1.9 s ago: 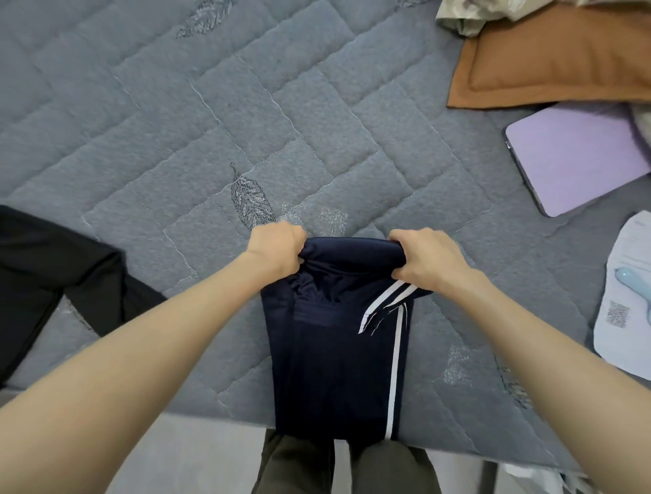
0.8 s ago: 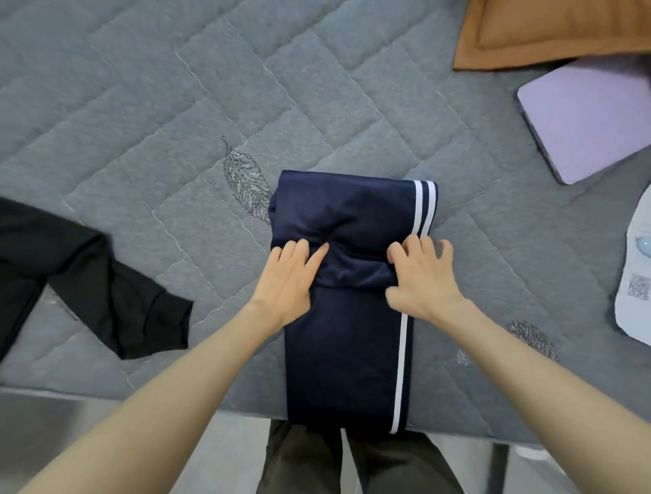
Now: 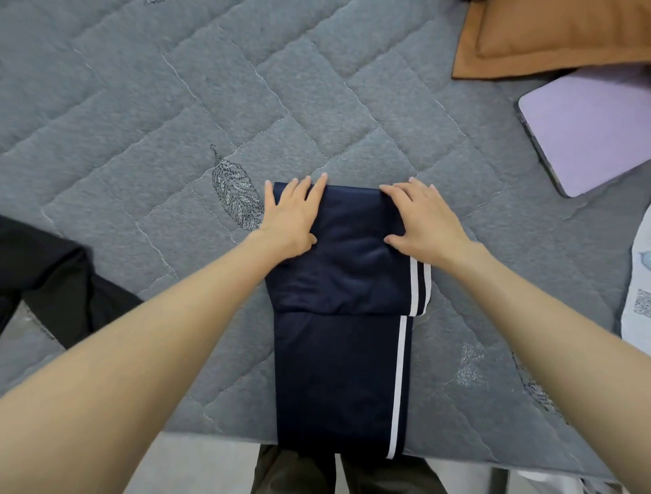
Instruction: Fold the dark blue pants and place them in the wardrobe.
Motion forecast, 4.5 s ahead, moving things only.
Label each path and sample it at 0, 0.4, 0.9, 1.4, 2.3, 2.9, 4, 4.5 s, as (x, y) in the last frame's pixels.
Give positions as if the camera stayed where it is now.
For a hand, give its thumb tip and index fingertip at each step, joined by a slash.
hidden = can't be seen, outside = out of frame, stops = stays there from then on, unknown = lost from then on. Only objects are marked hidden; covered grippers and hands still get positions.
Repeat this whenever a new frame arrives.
dark blue pants with white stripes: (346, 316) (344, 331) (354, 315) (348, 341) (344, 328) (349, 292) (351, 316) (338, 346)
left hand: (311, 239)/(318, 173) (297, 239)/(298, 219) (288, 207)/(317, 170) (319, 329)/(323, 286) (320, 270)/(327, 213) (296, 219)/(315, 197) (319, 281)/(277, 263) (274, 315)/(245, 290)
right hand: (388, 239)/(385, 189) (399, 239)/(400, 229) (465, 220)/(444, 211) (399, 328)/(393, 322) (382, 264)/(372, 213) (428, 225)/(410, 203) (377, 285)/(431, 259) (373, 307)/(422, 265)

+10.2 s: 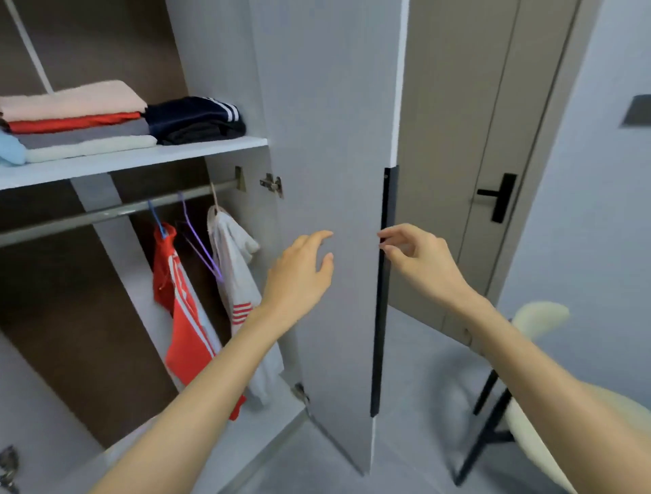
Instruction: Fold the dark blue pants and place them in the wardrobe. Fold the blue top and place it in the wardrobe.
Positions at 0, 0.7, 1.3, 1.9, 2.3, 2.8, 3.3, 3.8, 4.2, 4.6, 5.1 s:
left hand: (328, 250)/(330, 229) outside outside outside outside outside outside outside outside outside unknown
right hand: (388, 246)/(376, 237) outside outside outside outside outside outside outside outside unknown

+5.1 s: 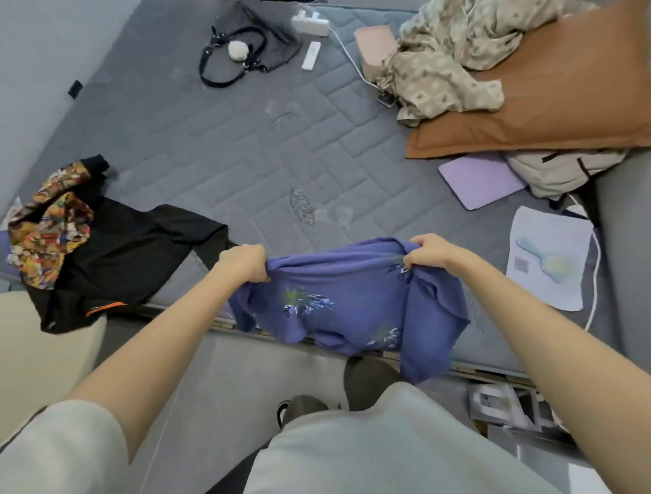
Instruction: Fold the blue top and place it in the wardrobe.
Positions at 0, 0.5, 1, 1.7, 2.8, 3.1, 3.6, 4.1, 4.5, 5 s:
blue top with embroidered flowers: (348, 300) (359, 246) (347, 234) (343, 259) (349, 252) (357, 250) (369, 243) (374, 243) (365, 244) (365, 244)
left hand: (264, 276)/(255, 270) (267, 203)/(267, 201) (287, 195)/(277, 179) (312, 301)/(293, 308) (402, 272)/(405, 258) (414, 220)/(418, 205) (405, 193)/(407, 190) (416, 187)/(423, 174) (374, 230)/(378, 217) (315, 324)/(293, 317)
right hand: (409, 265)/(409, 263) (428, 187)/(420, 189) (394, 184)/(396, 176) (383, 284)/(400, 281) (459, 284)/(475, 283) (456, 264)/(469, 257) (460, 252)/(462, 252) (464, 243)/(472, 236) (427, 247)/(426, 240) (371, 312)/(368, 310)

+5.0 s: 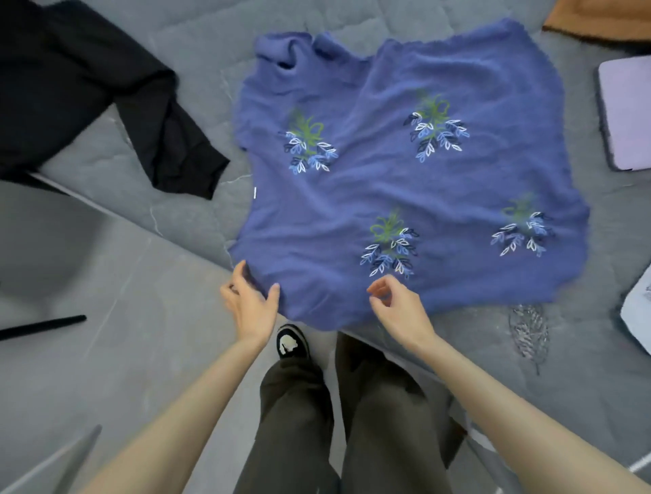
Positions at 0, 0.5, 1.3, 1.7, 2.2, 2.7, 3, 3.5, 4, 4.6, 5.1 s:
blue top with embroidered flowers: (402, 178) (389, 187) (388, 194) (388, 193) (390, 189) (396, 180) (396, 180) (388, 202) (377, 189) (388, 198) (379, 177)
left hand: (277, 288)/(246, 265) (284, 301)/(282, 295) (272, 314)/(277, 310) (273, 322)/(275, 313) (287, 353)/(291, 355) (262, 273)/(277, 267) (259, 234)/(261, 223) (252, 136)/(247, 154) (229, 127)/(209, 117) (275, 50)/(263, 45) (260, 9)/outside
right hand: (372, 298)/(369, 295) (318, 319)/(326, 324) (320, 336)/(320, 325) (339, 338)/(339, 325) (345, 351)/(344, 349) (360, 266)/(354, 269) (349, 238)/(346, 233) (345, 122)/(339, 114) (342, 90)/(332, 75) (327, 50)/(330, 42) (370, 39)/(356, 21)

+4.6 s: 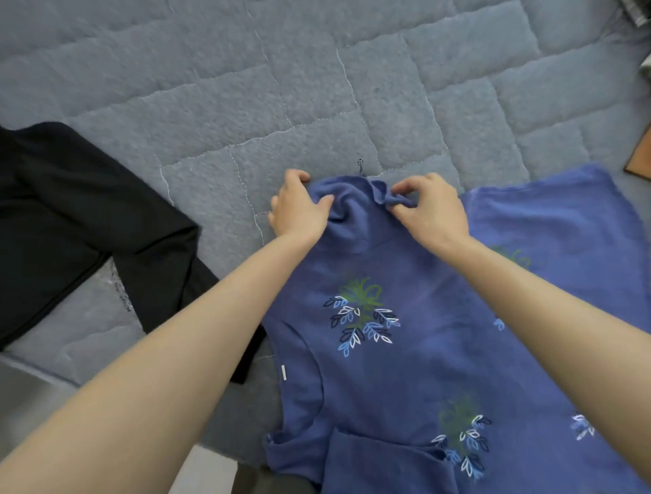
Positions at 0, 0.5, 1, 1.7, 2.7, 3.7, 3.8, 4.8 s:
blue top with embroidered flowers: (453, 351) (454, 348) (455, 355) (457, 376) (506, 395) (563, 363) (563, 363) (544, 364)
left hand: (326, 193)/(308, 181) (323, 174)/(346, 164) (349, 341)/(354, 326) (326, 451)/(276, 441) (402, 479)/(387, 422) (476, 394)/(485, 378) (445, 367)/(446, 352) (424, 288)/(414, 268)
right hand: (393, 201)/(393, 186) (450, 197)/(440, 184) (454, 276)/(440, 261) (255, 329)/(282, 275) (375, 265)/(360, 274) (561, 328)/(559, 315) (549, 354)/(548, 344) (462, 485)/(468, 447)

